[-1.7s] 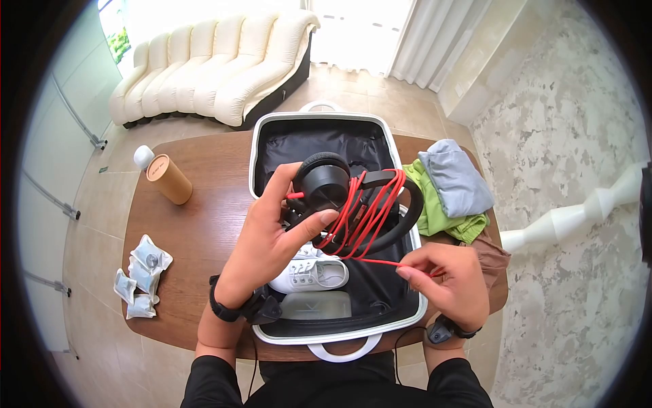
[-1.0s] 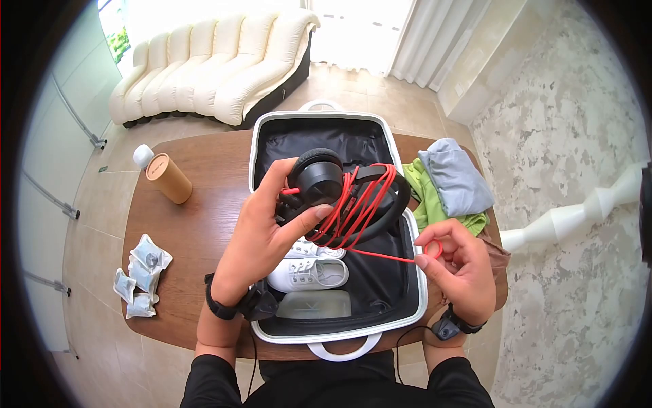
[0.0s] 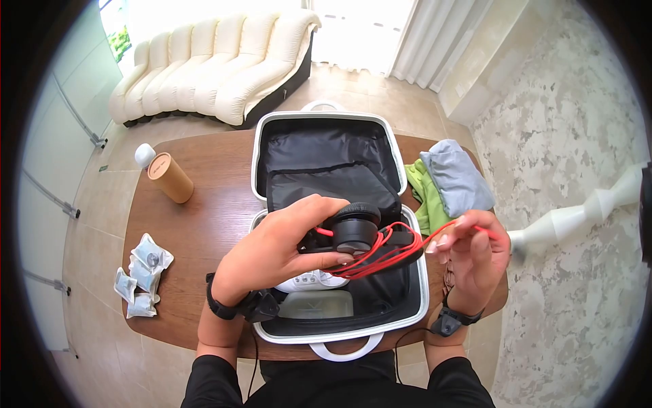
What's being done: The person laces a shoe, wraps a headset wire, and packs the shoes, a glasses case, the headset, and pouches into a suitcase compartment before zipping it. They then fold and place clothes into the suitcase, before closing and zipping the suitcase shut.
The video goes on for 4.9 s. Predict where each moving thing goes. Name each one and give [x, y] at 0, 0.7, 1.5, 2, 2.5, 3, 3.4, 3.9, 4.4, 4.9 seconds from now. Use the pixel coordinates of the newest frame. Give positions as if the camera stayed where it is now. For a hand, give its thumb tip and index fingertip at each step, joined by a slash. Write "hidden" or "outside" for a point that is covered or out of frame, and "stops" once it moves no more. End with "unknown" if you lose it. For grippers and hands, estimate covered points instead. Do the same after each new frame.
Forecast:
black headset with red cable: [365, 243] [375, 282] [376, 212] [379, 227] [375, 267] [380, 265] [385, 264] [366, 245] [362, 207] [361, 217]
left hand: [345, 261]/[347, 208] [344, 306]/[364, 258] [300, 187]/[317, 157] [302, 202]/[318, 163] [306, 244]/[330, 186] [362, 263]/[366, 226] [366, 267]/[363, 233] [301, 222]/[310, 178] [279, 178]/[297, 150] [285, 207]/[294, 156]
right hand: [487, 239]/[452, 223] [438, 219]/[440, 185] [395, 230]/[386, 229] [392, 253]/[386, 241] [421, 212]/[415, 208] [503, 200]/[500, 191] [508, 213]/[505, 203] [394, 217]/[393, 212] [378, 249]/[378, 229] [372, 257]/[373, 239]

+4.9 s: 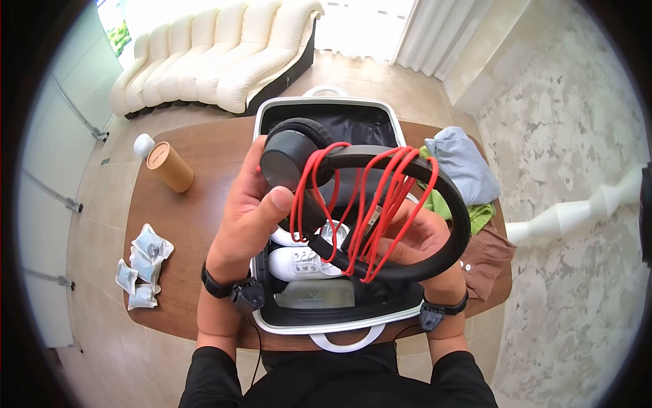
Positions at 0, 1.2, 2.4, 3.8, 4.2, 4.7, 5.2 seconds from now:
black headset with red cable: [362, 204] [363, 207] [363, 206] [361, 202] [358, 193] [360, 191] [362, 197]
left hand: [281, 193]/[292, 140] [285, 196]/[293, 138] [276, 186]/[290, 134] [277, 176]/[296, 134] [281, 172]/[299, 138] [271, 167]/[299, 131] [282, 171]/[304, 136]
right hand: [373, 247]/[374, 228] [376, 257]/[374, 241] [387, 258]/[376, 243] [396, 250]/[382, 243] [386, 233]/[375, 225] [383, 236]/[376, 212] [377, 242]/[378, 222]

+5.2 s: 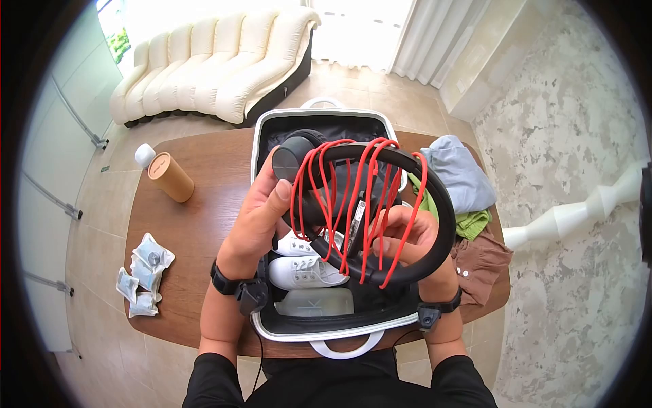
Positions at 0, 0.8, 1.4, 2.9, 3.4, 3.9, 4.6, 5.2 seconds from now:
black headset with red cable: [359, 207] [362, 213] [361, 208] [361, 214] [358, 200] [356, 199] [343, 176] [335, 165]
left hand: [282, 183]/[303, 149] [300, 191]/[311, 151] [292, 185]/[305, 148] [292, 194]/[305, 151] [298, 186]/[303, 145] [313, 191]/[311, 156] [293, 164]/[292, 142] [276, 149]/[282, 140]
right hand: [374, 250]/[374, 231] [371, 245]/[378, 230] [375, 239]/[367, 243] [378, 268]/[370, 257] [394, 222]/[370, 208] [445, 194]/[430, 176] [411, 210]/[419, 192] [379, 227]/[391, 187]

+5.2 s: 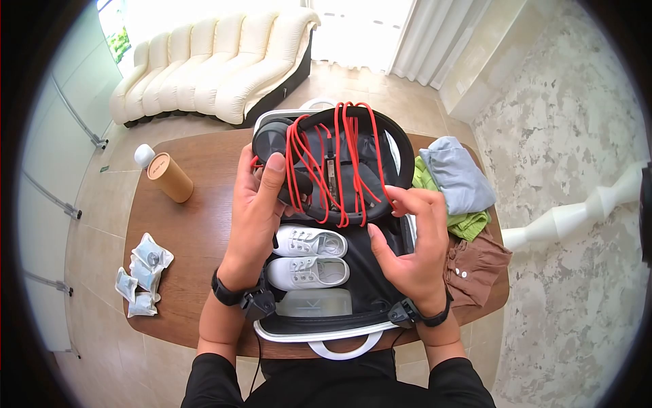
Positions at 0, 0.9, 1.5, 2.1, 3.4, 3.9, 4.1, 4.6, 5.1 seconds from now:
black headset with red cable: [333, 166] [333, 166] [334, 165] [333, 160] [351, 170] [350, 166] [351, 167] [352, 166] [344, 164]
left hand: [274, 150]/[281, 141] [278, 154]/[282, 146] [276, 163]/[284, 150] [263, 152]/[281, 144] [254, 167]/[292, 153] [260, 172]/[288, 146] [268, 171]/[287, 142] [257, 165]/[295, 154] [266, 177]/[273, 145]
right hand: [377, 227]/[389, 188] [373, 241]/[376, 192] [369, 244]/[378, 191] [379, 247]/[388, 193] [397, 245]/[376, 219] [400, 241]/[377, 210] [394, 243]/[377, 210] [391, 245]/[385, 218] [431, 214]/[425, 195]

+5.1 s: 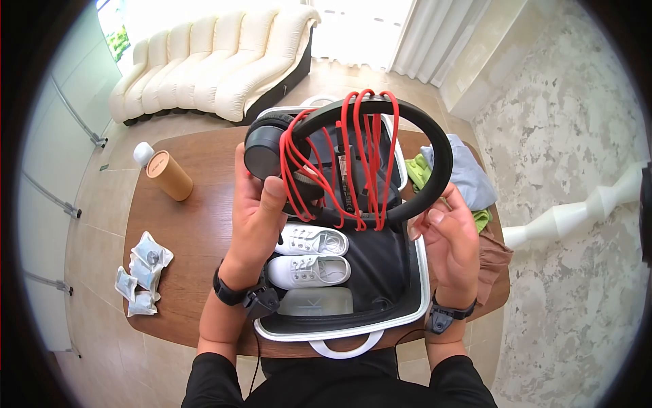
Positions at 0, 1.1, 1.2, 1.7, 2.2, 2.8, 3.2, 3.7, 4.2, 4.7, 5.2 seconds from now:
black headset with red cable: [346, 161] [390, 260] [385, 257] [383, 254] [373, 254] [381, 252] stops
left hand: [267, 174]/[274, 142] [378, 283]/[411, 276] [379, 277]/[408, 270] [388, 275]/[409, 261] [368, 289]/[387, 273] [379, 288]/[389, 266] [354, 317]/[355, 300] [354, 314]/[356, 303] [358, 316]/[363, 302] [359, 318]/[354, 308] [355, 315]/[355, 305]
right hand: [434, 212]/[427, 193] [548, 231]/[542, 215] [549, 231]/[543, 217] [545, 239]/[541, 224] [534, 239]/[529, 224] [526, 236]/[523, 220] [517, 222]/[510, 205] [432, 115]/[387, 69] [507, 207]/[489, 167] [523, 232]/[511, 198] [506, 224]/[483, 167]

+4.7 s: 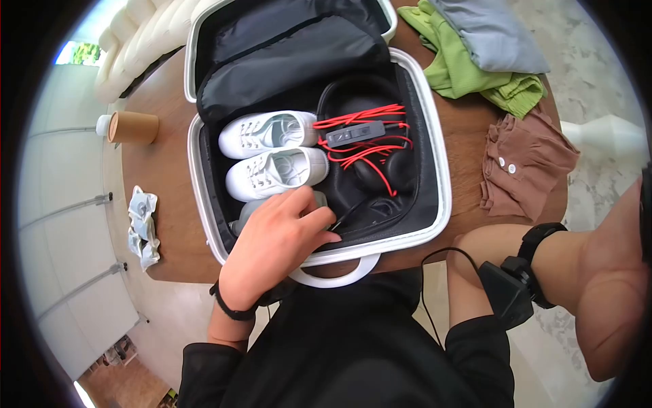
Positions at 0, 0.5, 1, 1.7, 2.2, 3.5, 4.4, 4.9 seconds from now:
long pale blue and white pouch: [142, 226] [142, 226] [142, 226] [142, 226] [142, 226] [199, 170] [271, 105] [262, 105]
left hand: [333, 240]/[323, 225] [325, 236]/[325, 221] [333, 235]/[327, 221] [347, 241]/[331, 228] [133, 226]/[118, 230] [199, 198]/[192, 137] [262, 112]/[272, 84] [233, 118]/[230, 103]

